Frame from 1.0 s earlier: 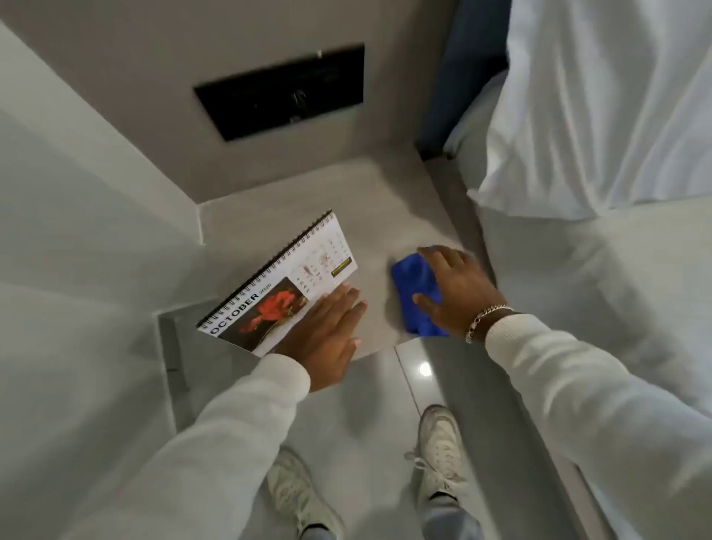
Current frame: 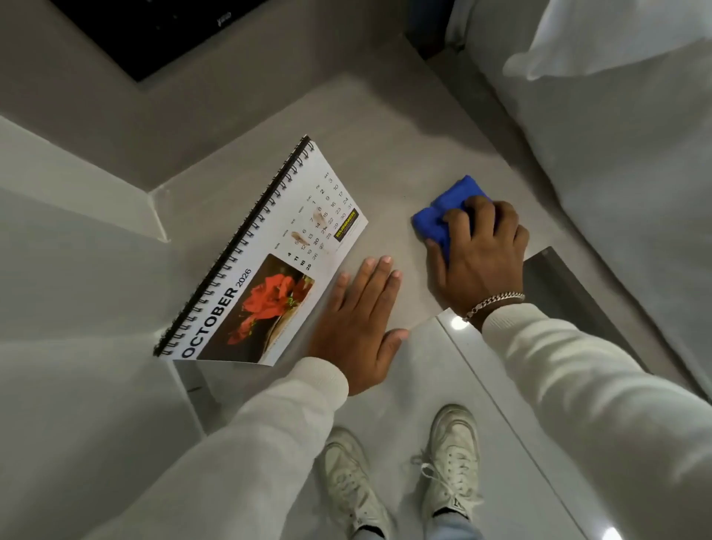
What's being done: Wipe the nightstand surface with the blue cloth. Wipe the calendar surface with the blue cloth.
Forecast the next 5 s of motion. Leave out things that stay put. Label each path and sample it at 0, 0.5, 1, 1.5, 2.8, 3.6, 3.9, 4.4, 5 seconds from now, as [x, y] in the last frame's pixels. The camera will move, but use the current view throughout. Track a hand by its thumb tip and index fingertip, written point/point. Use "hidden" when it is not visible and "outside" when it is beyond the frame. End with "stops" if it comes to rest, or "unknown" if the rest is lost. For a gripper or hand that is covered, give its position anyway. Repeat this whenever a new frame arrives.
blue cloth: [454, 218] [434, 273] [372, 276] [302, 292] [320, 240] [344, 234] [331, 215] [322, 245] [347, 279]
spiral-bound desk calendar: [270, 262] [283, 260] [285, 260] [281, 257] [278, 254] [280, 255] stops
left hand: [402, 329]/[391, 275] [301, 266]/[281, 172] [303, 269]/[288, 168] [286, 250]/[287, 165] [303, 263]/[291, 167] [303, 264]/[290, 166] [302, 267]/[295, 165] [303, 271]/[299, 168] [297, 272]/[288, 178]
right hand: [433, 241]/[455, 221] [440, 331]/[427, 296] [355, 305]/[366, 265] [275, 311]/[298, 271] [292, 259]/[325, 225] [317, 244]/[351, 216] [293, 240]/[325, 205] [287, 268]/[317, 235] [332, 267]/[339, 240]

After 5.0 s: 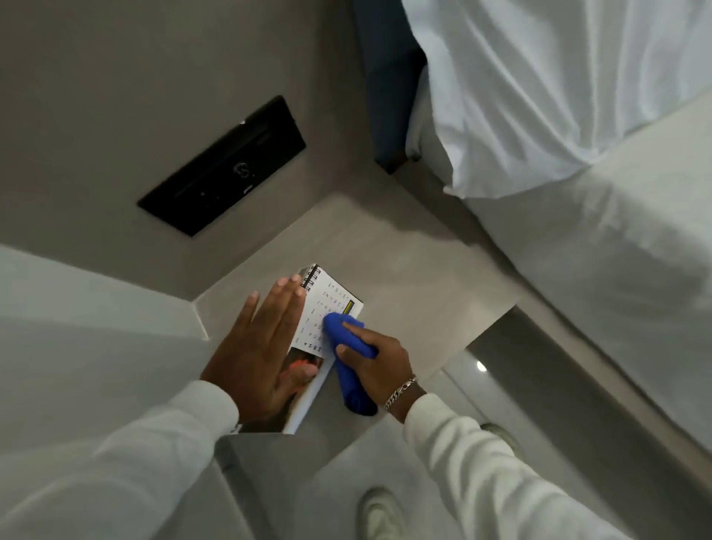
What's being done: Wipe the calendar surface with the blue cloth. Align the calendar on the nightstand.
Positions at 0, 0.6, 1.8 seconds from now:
blue cloth: [350, 362] [415, 291] [410, 321]
spiral-bound desk calendar: [301, 350] [296, 348] [275, 346]
left hand: [313, 362]/[300, 293] [321, 340]/[268, 297] [132, 410]/[198, 397]
right hand: [340, 351]/[343, 327] [399, 327]/[407, 283] [349, 285]/[327, 251]

